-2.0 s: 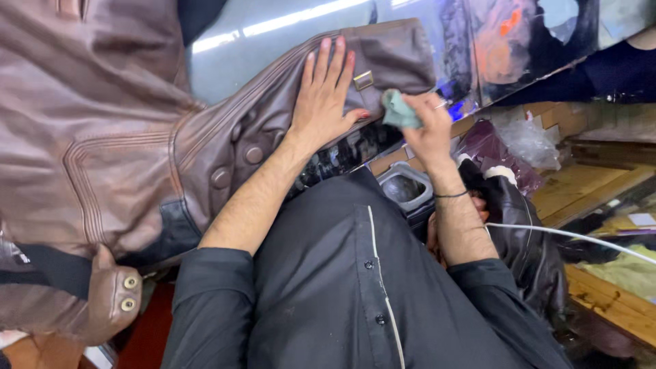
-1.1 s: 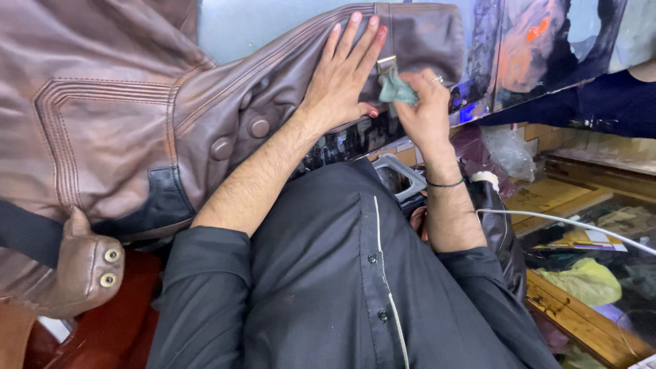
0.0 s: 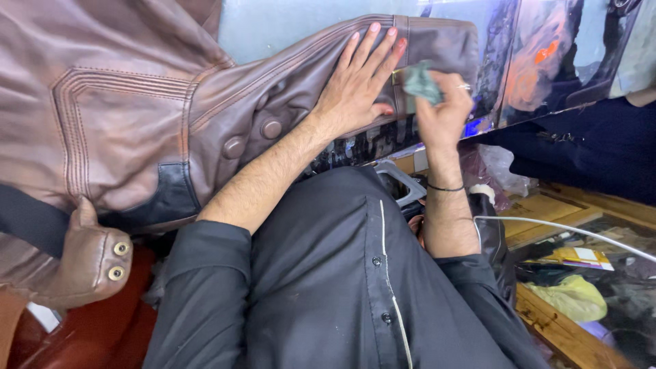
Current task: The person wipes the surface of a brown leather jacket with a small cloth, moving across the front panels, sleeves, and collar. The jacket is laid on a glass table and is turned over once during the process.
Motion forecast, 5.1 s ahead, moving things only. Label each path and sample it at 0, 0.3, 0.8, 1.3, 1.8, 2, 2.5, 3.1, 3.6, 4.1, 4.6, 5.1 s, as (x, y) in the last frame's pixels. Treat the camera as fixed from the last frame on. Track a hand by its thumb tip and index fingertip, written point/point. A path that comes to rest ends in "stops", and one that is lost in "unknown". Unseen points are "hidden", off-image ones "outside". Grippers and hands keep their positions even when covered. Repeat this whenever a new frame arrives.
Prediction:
brown leather jacket: (164, 103) (159, 108) (160, 95) (137, 98) (143, 98) (150, 102) (167, 114) (187, 118) (196, 121) (196, 121) (197, 121) (196, 113)
small green cloth with orange stain: (421, 83) (456, 101) (425, 96) (416, 81) (465, 92) (469, 96) (452, 73) (436, 51) (423, 23) (428, 6) (435, 65) (472, 55)
left hand: (391, 116)/(399, 43) (387, 84)/(410, 59) (388, 67)/(389, 58) (371, 57)/(376, 64) (372, 68)/(379, 63) (380, 82)/(380, 67) (385, 93)/(381, 83) (397, 94)/(393, 93) (405, 90)/(399, 93) (407, 90)/(398, 93) (403, 97)/(402, 92) (401, 99)/(408, 83)
right hand: (426, 88)/(435, 77) (461, 96)/(465, 84) (428, 96)/(435, 84) (403, 76)/(416, 70) (453, 88)/(458, 85) (473, 90)/(482, 78) (447, 73)/(455, 56) (427, 63)/(438, 51) (425, 35)/(427, 16) (424, 15)/(425, 1) (445, 69)/(441, 51) (474, 60)/(477, 44)

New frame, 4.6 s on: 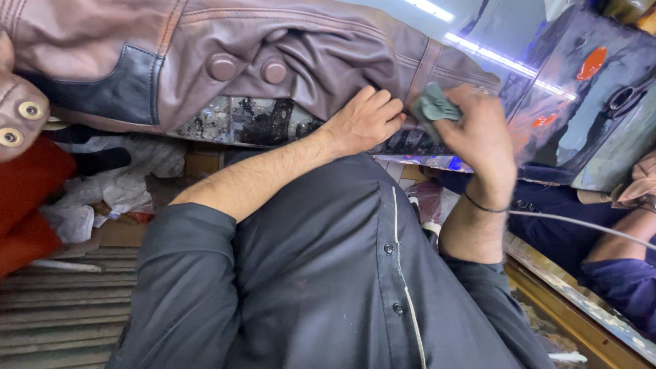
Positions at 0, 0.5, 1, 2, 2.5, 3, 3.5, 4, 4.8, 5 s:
brown leather jacket: (174, 51) (176, 42) (188, 43) (184, 32) (177, 20) outside (89, 20) outside outside outside
small green cloth with orange stain: (435, 107) (468, 112) (543, 107) (438, 147) (487, 152) (502, 124) (448, 157) (545, 136) (473, 57) (478, 66)
left hand: (397, 123)/(397, 118) (395, 124)/(407, 112) (404, 112)/(419, 54) (396, 119)/(418, 55) (390, 123)/(414, 68) (99, 118)/(63, 101) outside unknown
right hand: (442, 114)/(445, 96) (469, 117)/(476, 105) (531, 106)/(549, 97) (432, 145)/(443, 137) (476, 144)/(496, 146) (500, 128)/(510, 114) (448, 159)/(453, 154) (545, 133)/(552, 150) (480, 66)/(485, 45) (483, 72)/(490, 46)

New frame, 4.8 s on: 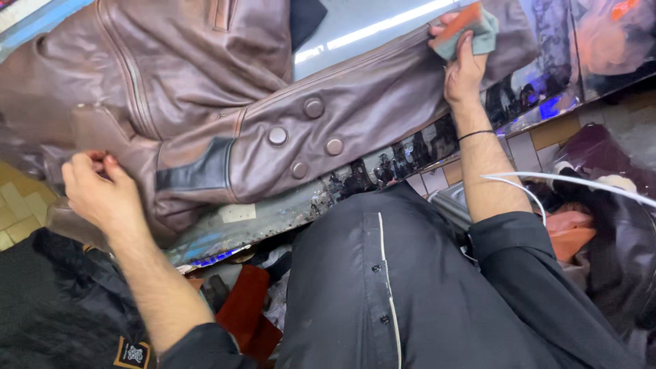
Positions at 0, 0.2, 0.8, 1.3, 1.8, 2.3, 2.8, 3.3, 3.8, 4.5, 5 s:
brown leather jacket: (200, 108) (201, 107) (183, 123) (232, 102) (282, 114) (297, 112) (291, 114) (255, 133) (185, 165) (117, 122) (95, 107)
small green cloth with orange stain: (464, 32) (470, 36) (463, 38) outside (652, 44) (634, 73) (622, 63) (638, 55) (626, 55) (482, 75) (381, 90)
left hand: (110, 160)/(97, 158) (231, 159)/(214, 144) (286, 150)/(284, 107) (294, 135)/(274, 110) (300, 147)/(272, 107) (295, 143)/(270, 107) (295, 142)/(272, 107) (287, 146)/(264, 113) (284, 161)/(263, 129) (288, 145)/(264, 85) (282, 148)/(264, 89)
right hand: (474, 33)/(468, 14) (476, 37)/(469, 15) (471, 29)/(448, 17) outside outside (654, 77)/(650, 55) outside/(645, 53) (645, 65)/(632, 50) (604, 61)/(612, 49) unknown

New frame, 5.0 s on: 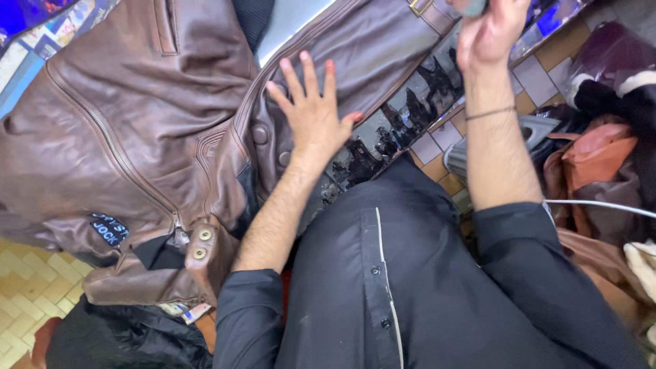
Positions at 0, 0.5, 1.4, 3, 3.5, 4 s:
brown leather jacket: (184, 138) (180, 127) (185, 121) (179, 138) stops
small green cloth with orange stain: (469, 6) (457, 31) (445, 44) hidden (438, 36) (428, 26)
left hand: (363, 116)/(330, 59) (378, 98)/(346, 40) (376, 111)/(336, 32) (289, 29)/(266, 13) (291, 29)/(269, 12) (284, 25)/(276, 16)
right hand: outside (466, 26)/(469, 18) (426, 42)/(432, 34) unknown

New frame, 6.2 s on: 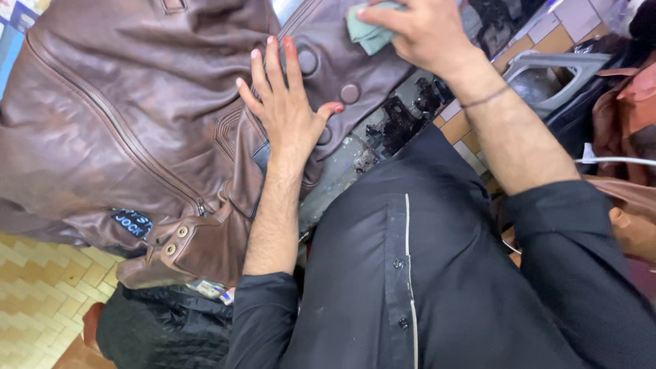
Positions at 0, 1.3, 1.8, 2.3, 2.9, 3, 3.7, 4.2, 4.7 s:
brown leather jacket: (190, 118) (197, 141) (194, 148) (198, 152) (211, 154) (214, 151) (231, 152) (251, 161) (271, 164)
small green cloth with orange stain: (371, 27) hidden (371, 48) (382, 26) (427, 8) outside (400, 44) (403, 41) outside
left hand: (343, 108)/(282, 39) (359, 106)/(309, 36) (355, 114)/(307, 33) (356, 113)/(306, 35) (354, 102)/(305, 42) (352, 107)/(303, 43) (355, 117)/(328, 63) (358, 106)/(332, 75) (367, 118)/(325, 65)

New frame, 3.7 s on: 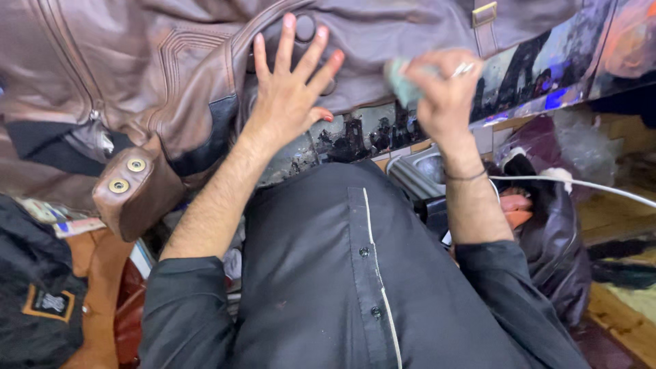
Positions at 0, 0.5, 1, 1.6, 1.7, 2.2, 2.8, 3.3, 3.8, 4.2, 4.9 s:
brown leather jacket: (179, 77) (199, 101) (219, 118) (211, 132) (200, 140) (177, 95) (155, 69) (145, 69) (140, 65) (143, 68) (148, 64)
small green cloth with orange stain: (403, 81) (405, 80) (430, 34) (429, 95) (437, 77) (380, 102) (350, 93) (329, 73) (362, 40) (336, 75) (378, 103)
left hand: (331, 119)/(340, 56) (341, 111)/(339, 69) (340, 126)/(337, 56) (316, 124)/(307, 79) (316, 124)/(308, 74) (309, 124)/(307, 59) (302, 127)/(310, 39) (300, 129)/(306, 29) (296, 130)/(301, 27) (300, 111)/(297, 26) (298, 116)/(304, 24)
right hand: (436, 80)/(422, 67) (428, 81)/(412, 71) (463, 30)/(450, 8) (422, 100)/(430, 79) (433, 82)/(447, 55) (386, 96)/(394, 84) (353, 94)/(358, 83) (344, 74)/(351, 63) (356, 37)/(369, 39) (348, 77)/(354, 66) (382, 105)/(381, 85)

